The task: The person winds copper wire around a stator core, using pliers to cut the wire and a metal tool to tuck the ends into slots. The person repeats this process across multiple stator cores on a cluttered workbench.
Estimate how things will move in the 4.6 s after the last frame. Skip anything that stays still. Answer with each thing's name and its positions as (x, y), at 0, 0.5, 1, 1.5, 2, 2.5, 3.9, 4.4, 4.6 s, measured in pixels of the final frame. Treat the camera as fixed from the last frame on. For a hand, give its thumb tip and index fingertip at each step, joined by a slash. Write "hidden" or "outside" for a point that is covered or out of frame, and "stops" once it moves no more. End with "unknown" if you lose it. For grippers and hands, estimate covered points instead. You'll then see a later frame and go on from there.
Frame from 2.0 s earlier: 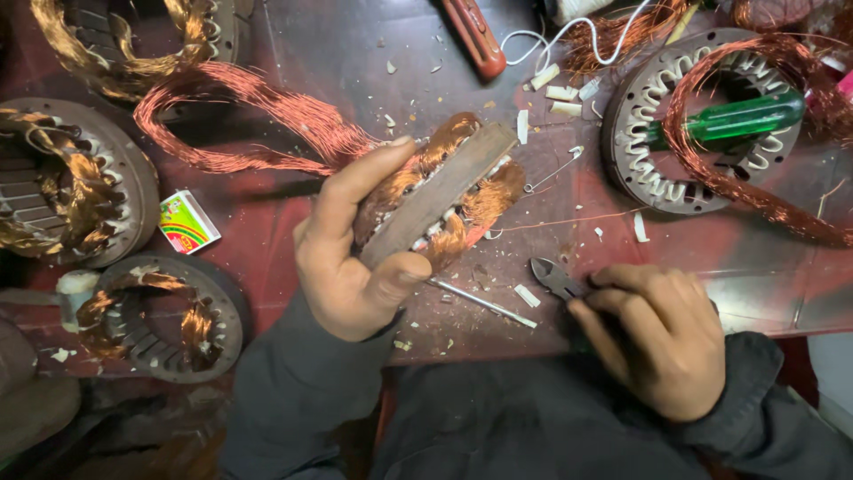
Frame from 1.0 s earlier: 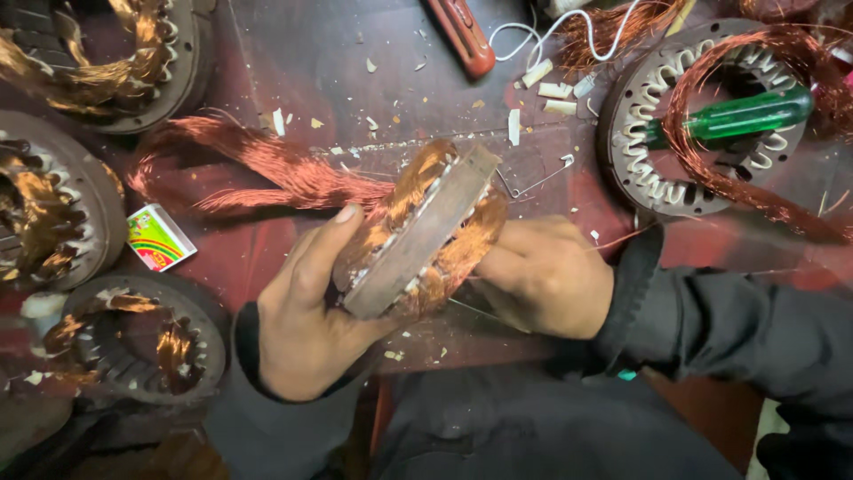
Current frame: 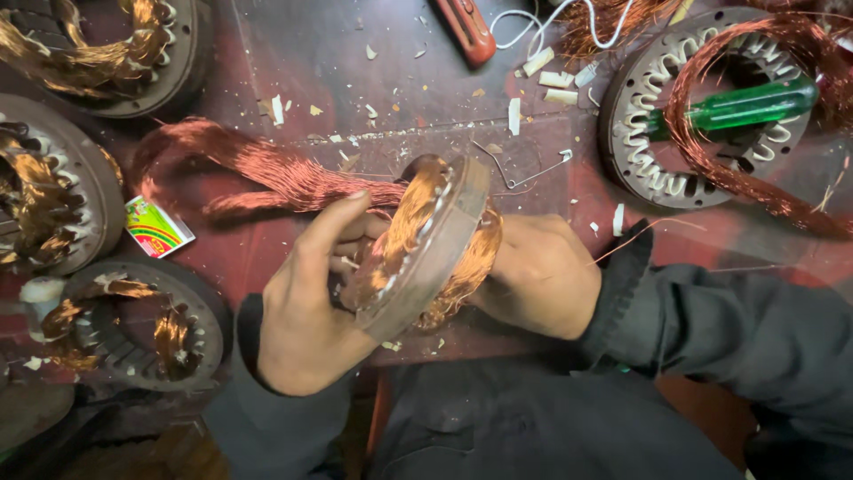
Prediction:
stator core with copper windings and a loose coil loop: (426, 248) (423, 251) (431, 246) (404, 224) (387, 206) (353, 196) (360, 184) (385, 198) (384, 198)
cutting pliers with green and black handles: (556, 289) (556, 289) (556, 289) (556, 289) (558, 272) (492, 251) hidden (519, 261) (532, 256)
left hand: (418, 290)/(354, 198) (409, 285)/(380, 217) (409, 285)/(377, 253) (420, 300)/(367, 238) (414, 318)/(307, 176) (371, 248)/(302, 129) (395, 259)/(285, 168) (409, 288)/(338, 182) (400, 286)/(336, 181)
right hand: (461, 280)/(451, 250) (471, 281)/(465, 248) (537, 273)/(514, 247) (555, 349)/(585, 304) (563, 322)/(587, 294) (491, 315)/(464, 271) (444, 252)/(435, 232) (538, 307)/(537, 288) (561, 329)/(584, 293)

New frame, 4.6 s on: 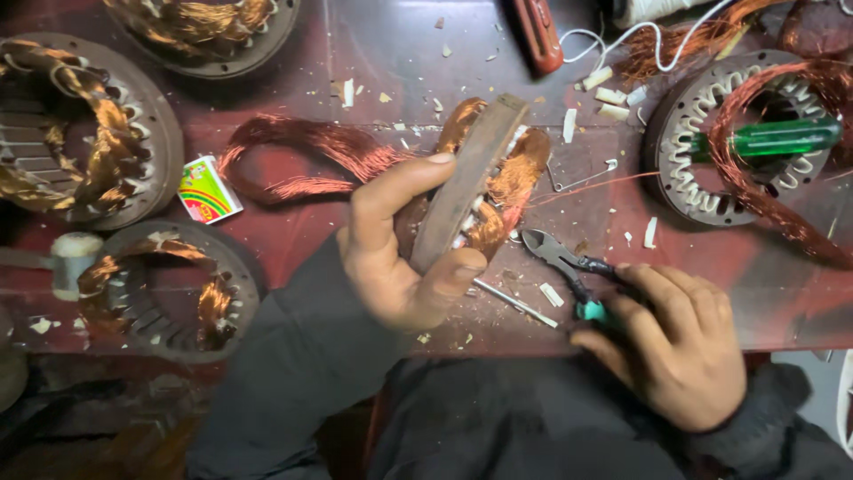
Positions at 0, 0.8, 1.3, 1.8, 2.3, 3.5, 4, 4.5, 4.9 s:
stator core with copper windings and a loose coil loop: (473, 184) (487, 193) (485, 193) (494, 201) (473, 187) (484, 194) (488, 196) (492, 197) (523, 206)
cutting pliers with green and black handles: (565, 261) (568, 258) (548, 248) (550, 249) (531, 246) (540, 260) (543, 264) (541, 266) (553, 271)
left hand: (480, 266)/(426, 164) (491, 284)/(439, 180) (483, 282)/(429, 186) (489, 291)/(435, 199) (448, 257)/(405, 177) (458, 274)/(416, 198) (469, 269)/(436, 197) (476, 268)/(449, 194) (513, 282)/(509, 209)
right hand: (588, 332)/(615, 298) (628, 308)/(606, 263) (602, 290)/(592, 236) (603, 300)/(594, 234) (587, 296)/(600, 255) (581, 306)/(575, 274) (574, 313)/(570, 277) (574, 309)/(571, 279) (581, 317)/(568, 270)

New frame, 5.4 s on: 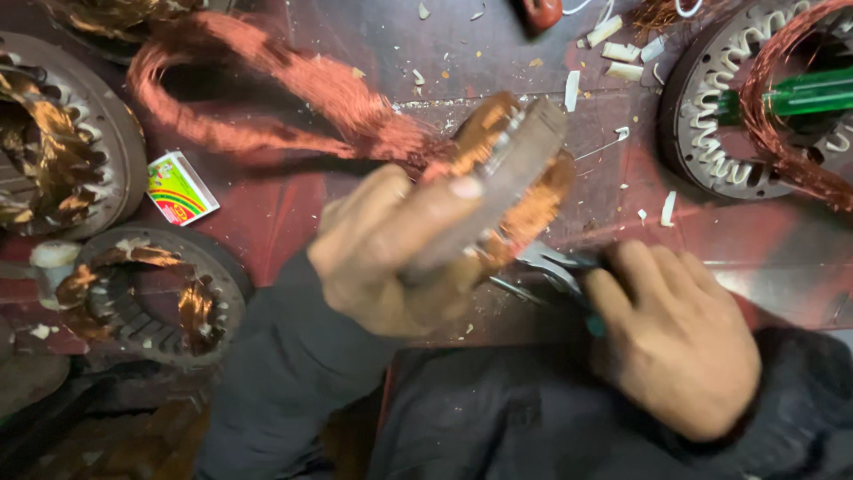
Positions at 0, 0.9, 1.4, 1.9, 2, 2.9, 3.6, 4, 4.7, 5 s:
stator core with copper windings and a loose coil loop: (493, 187) (484, 189) (492, 195) (549, 144) (549, 159) (555, 262) (539, 199) (527, 186) (524, 174) (542, 209)
cutting pliers with green and black handles: (560, 267) (566, 272) (591, 261) (612, 273) (608, 267) (602, 256) (675, 235) (682, 258) hidden hidden
left hand: (488, 251)/(465, 171) (483, 265)/(431, 179) (498, 301)/(449, 192) (533, 294)/(617, 220) (534, 306)/(629, 236) (555, 291)/(547, 254) (606, 291)/(452, 12) (567, 296)/(386, 47) (556, 295)/(358, 46) (550, 340)/(385, 93)
right hand: (599, 329)/(588, 274) (629, 293)/(610, 234) (658, 280)/(658, 249) (645, 287)/(646, 236) (642, 297)/(643, 244) (653, 301)/(648, 262) (671, 312)/(692, 264) (728, 370)/(738, 320) (556, 263)/(551, 193) (561, 250)/(551, 187)

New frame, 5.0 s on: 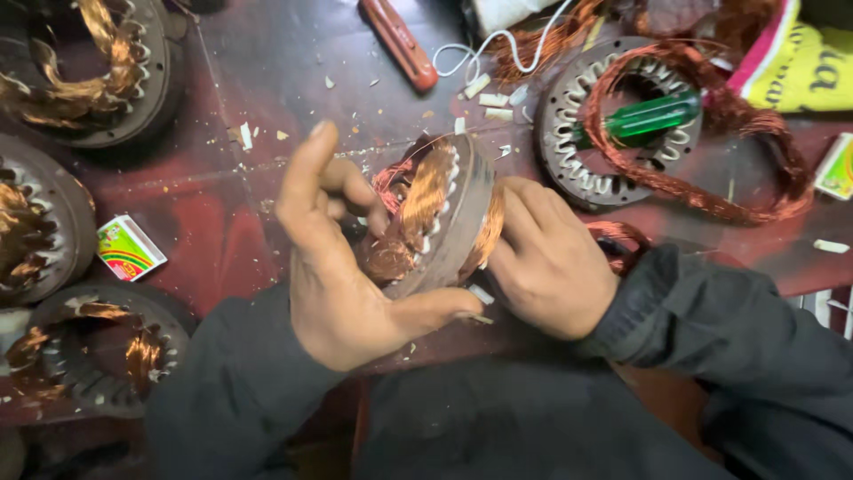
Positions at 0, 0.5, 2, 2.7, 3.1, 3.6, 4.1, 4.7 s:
stator core with copper windings and a loose coil loop: (444, 217) (421, 221) (404, 230) (383, 216) (385, 210) (412, 231) stops
left hand: (474, 323)/(316, 149) (437, 293)/(349, 144) (387, 270)/(298, 152) (406, 281)/(337, 179) (409, 284)/(347, 178) (448, 307)/(367, 228) (448, 298)/(379, 234) (446, 293)/(390, 222)
right hand: (489, 259)/(469, 208) (476, 268)/(465, 231) (491, 275)/(455, 233) (487, 271)/(436, 218) (478, 271)/(437, 213) (467, 257)/(466, 227) (475, 262)/(459, 234) (467, 256)/(473, 238)

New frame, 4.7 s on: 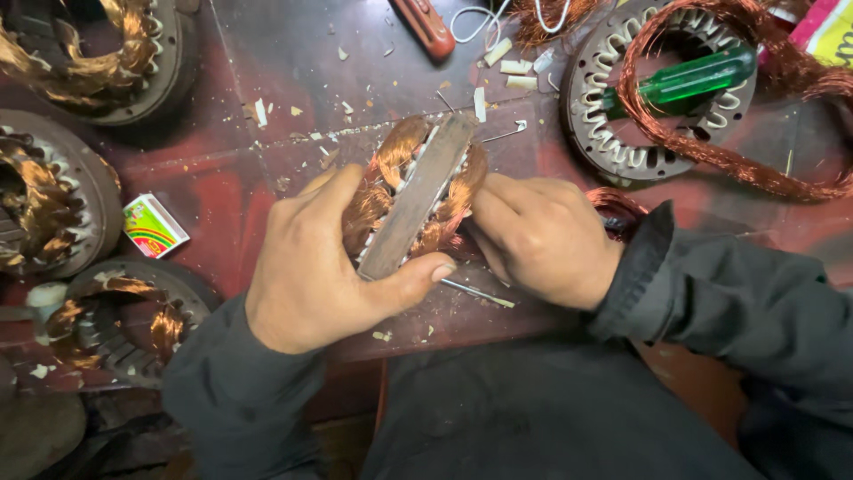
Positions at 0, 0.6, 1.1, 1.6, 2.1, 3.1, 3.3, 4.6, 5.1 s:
stator core with copper windings and a loose coil loop: (416, 197) (428, 189) (404, 192) (393, 189) (400, 190) (392, 187) (393, 193) (396, 186) (404, 196)
thin metal rod tool: (472, 291) (472, 291) (472, 291) (472, 291) (472, 291) (472, 291) (447, 290) (457, 223) hidden
left hand: (446, 267)/(389, 192) (461, 259)/(386, 194) (444, 259)/(366, 200) (438, 253)/(358, 185) (438, 256)/(360, 184) (431, 255)/(357, 197) (434, 256)/(356, 195) (431, 257)/(369, 196) (436, 260)/(362, 197)
right hand: (475, 232)/(480, 212) (478, 257)/(470, 216) (615, 190)/(581, 100) (554, 174)/(524, 144) (507, 156)/(486, 128) (511, 347)/(489, 321) (495, 339)/(453, 292) (515, 252)/(465, 211) (480, 259)/(466, 221)

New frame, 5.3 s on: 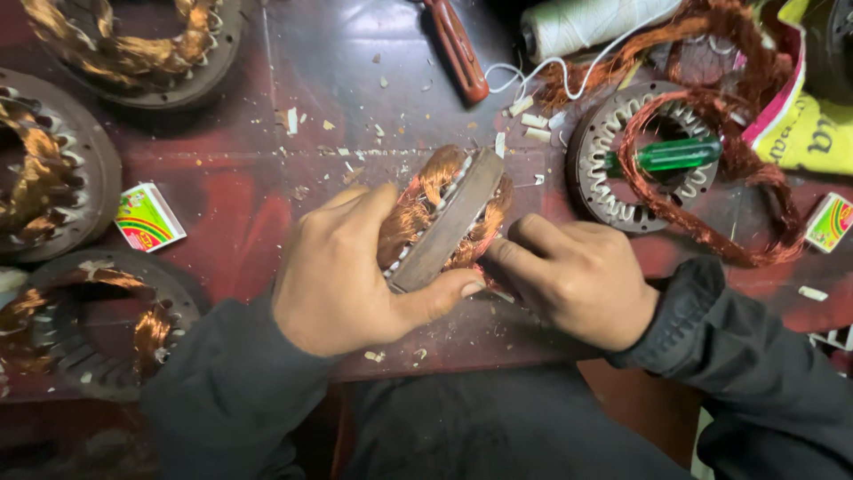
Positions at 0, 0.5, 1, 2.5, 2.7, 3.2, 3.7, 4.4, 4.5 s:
stator core with copper windings and a loose coil loop: (446, 220) (446, 220) (448, 221) (447, 222) (444, 222) (435, 222) (435, 223) (431, 211) (429, 209)
thin metal rod tool: hidden hidden hidden hidden hidden (484, 235) (518, 227) (487, 221) (486, 219)
left hand: (474, 285)/(406, 218) (475, 289)/(401, 222) (480, 294)/(403, 222) (477, 295)/(408, 228) (468, 288)/(413, 224) (457, 282)/(412, 215) (458, 286)/(404, 215) (455, 272)/(424, 195) (453, 271)/(423, 193)
right hand: (494, 288)/(486, 247) (504, 284)/(487, 245) (502, 282)/(494, 251) (508, 283)/(490, 256) (507, 284)/(490, 254) (495, 273)/(481, 242) (520, 259)/(493, 229) (497, 245)/(483, 228) (496, 243)/(482, 226)

